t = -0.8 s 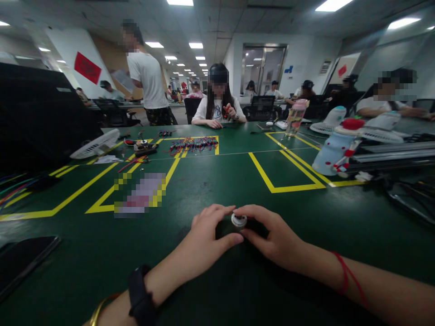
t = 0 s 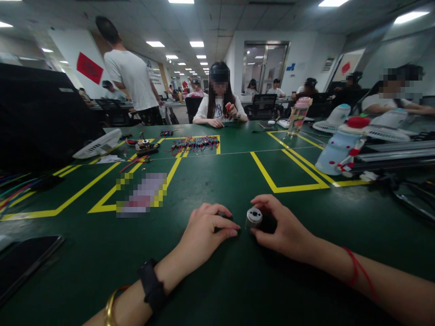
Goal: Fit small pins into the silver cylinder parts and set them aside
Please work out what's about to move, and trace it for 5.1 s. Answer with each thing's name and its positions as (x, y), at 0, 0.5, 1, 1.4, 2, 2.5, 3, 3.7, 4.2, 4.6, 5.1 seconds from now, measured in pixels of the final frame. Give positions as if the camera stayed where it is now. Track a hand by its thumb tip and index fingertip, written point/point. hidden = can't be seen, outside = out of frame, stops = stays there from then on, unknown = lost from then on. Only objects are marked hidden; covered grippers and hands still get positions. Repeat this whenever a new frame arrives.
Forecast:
silver metal cylinder: (254, 219) (256, 222) (356, 196) (365, 199) (365, 199) (365, 199) (365, 199) (360, 200) (357, 198) (275, 236) (247, 238)
left hand: (235, 231)/(241, 229) (181, 205)/(187, 209) (160, 205)/(161, 207) (159, 206)/(160, 209) (157, 204)/(160, 206) (158, 206)/(159, 208) (158, 207)/(159, 208) (159, 207)/(161, 208) (158, 207)/(159, 208) (169, 212)/(171, 214) (246, 252)/(251, 234)
right hand: (256, 232)/(252, 204) (255, 232)/(247, 210) (351, 202)/(356, 190) (319, 218)/(313, 201) (335, 185)/(333, 183) (375, 190)/(377, 191) unknown

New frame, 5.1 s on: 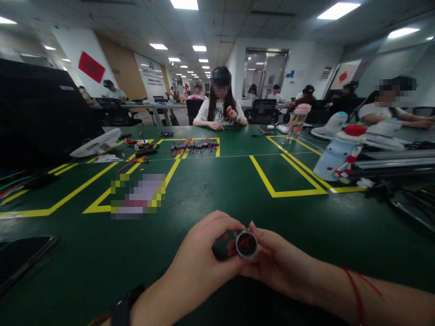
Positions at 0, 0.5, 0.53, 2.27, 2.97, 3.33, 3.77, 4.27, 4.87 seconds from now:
silver metal cylinder: (247, 244) (235, 234) (235, 234) (313, 203) (355, 204) (355, 204) (355, 204) (355, 204) (350, 203)
small dark metal pin: hidden (234, 227) (235, 226) (231, 236) (231, 236) hidden hidden hidden hidden
left hand: (244, 257)/(249, 239) (236, 247)/(237, 236) (236, 246)/(239, 235) (159, 207)/(165, 208) (149, 210)/(154, 213) (151, 211)/(156, 213) stops
right hand: (251, 226)/(238, 238) (248, 243)/(236, 226) (246, 244)/(236, 226) (310, 205)/(314, 188) (234, 249)/(229, 230) (304, 200)/(300, 196) (358, 192)/(360, 194) (353, 191)/(355, 194) (344, 210)/(352, 196)

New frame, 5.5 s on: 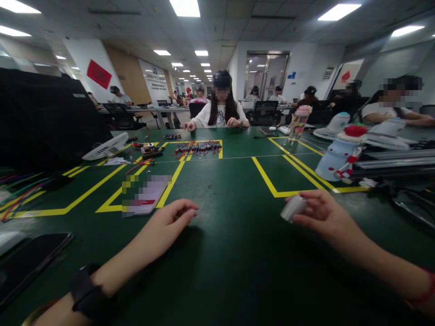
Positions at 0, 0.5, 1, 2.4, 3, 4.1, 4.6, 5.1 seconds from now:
silver metal cylinder: (293, 209) (240, 233) (244, 225) (263, 217) hidden (345, 203) stops
small dark metal pin: hidden hidden (244, 224) (234, 236) (234, 236) hidden hidden hidden
left hand: (195, 213)/(198, 210) (235, 242)/(242, 226) (237, 224)/(246, 220) (192, 197)/(198, 204) (182, 201)/(186, 207) stops
right hand: (297, 218)/(300, 197) (248, 225)/(241, 225) (241, 244)/(242, 210) (261, 229)/(259, 208) (314, 213)/(321, 189) (353, 197)/(355, 196) (355, 196)/(359, 194) (349, 202)/(353, 191)

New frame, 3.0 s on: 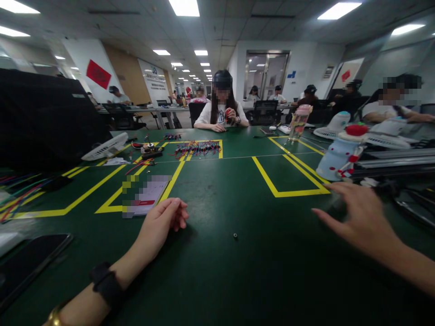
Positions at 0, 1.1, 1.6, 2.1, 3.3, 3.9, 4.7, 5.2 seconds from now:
silver metal cylinder: hidden (346, 202) (346, 202) (345, 201) (246, 235) (234, 223) (240, 222) (246, 219)
small dark metal pin: (235, 235) hidden hidden hidden hidden (237, 212) (237, 225) (237, 232)
left hand: (182, 200)/(186, 206) (181, 201)/(188, 208) (181, 202)/(188, 208) (182, 202)/(188, 209) (236, 243)/(249, 222) (238, 234)/(235, 227) (239, 215)/(243, 217) (234, 233)/(238, 230)
right hand: (315, 212)/(322, 187) (354, 195)/(356, 194) (356, 195)/(360, 192) (350, 200)/(354, 190) (247, 216)/(236, 229) (251, 219)/(239, 213) (240, 237)/(236, 217) (249, 231)/(246, 213)

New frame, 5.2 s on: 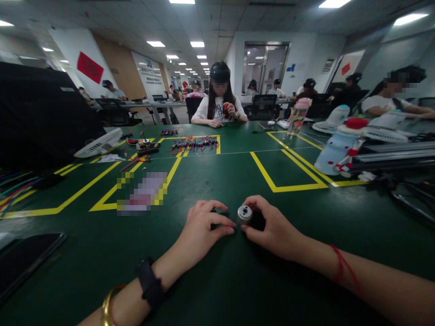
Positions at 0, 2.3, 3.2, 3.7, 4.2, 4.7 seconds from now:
silver metal cylinder: (244, 216) (364, 199) (364, 199) (356, 197) (278, 206) (241, 218)
left hand: (232, 229)/(236, 227) (174, 212)/(180, 221) (174, 212)/(180, 221) (173, 213)/(180, 221) (198, 207)/(199, 214) (240, 215)/(246, 214)
right hand: (247, 228)/(244, 209) (373, 190)/(376, 191) (373, 190)/(373, 191) (359, 199)/(365, 191) (284, 215)/(284, 198) (239, 237)/(244, 203)

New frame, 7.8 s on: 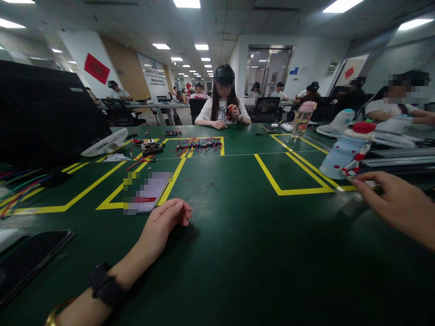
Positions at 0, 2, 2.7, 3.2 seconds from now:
silver metal cylinder: (355, 206) (367, 203) (278, 215) (247, 226)
left hand: (183, 204)/(190, 209) (185, 205)/(191, 209) (187, 207)/(192, 210) (199, 209)/(207, 216)
right hand: (353, 187)/(355, 183) (363, 205)/(375, 199) (283, 227)/(278, 203) (249, 246)/(247, 204)

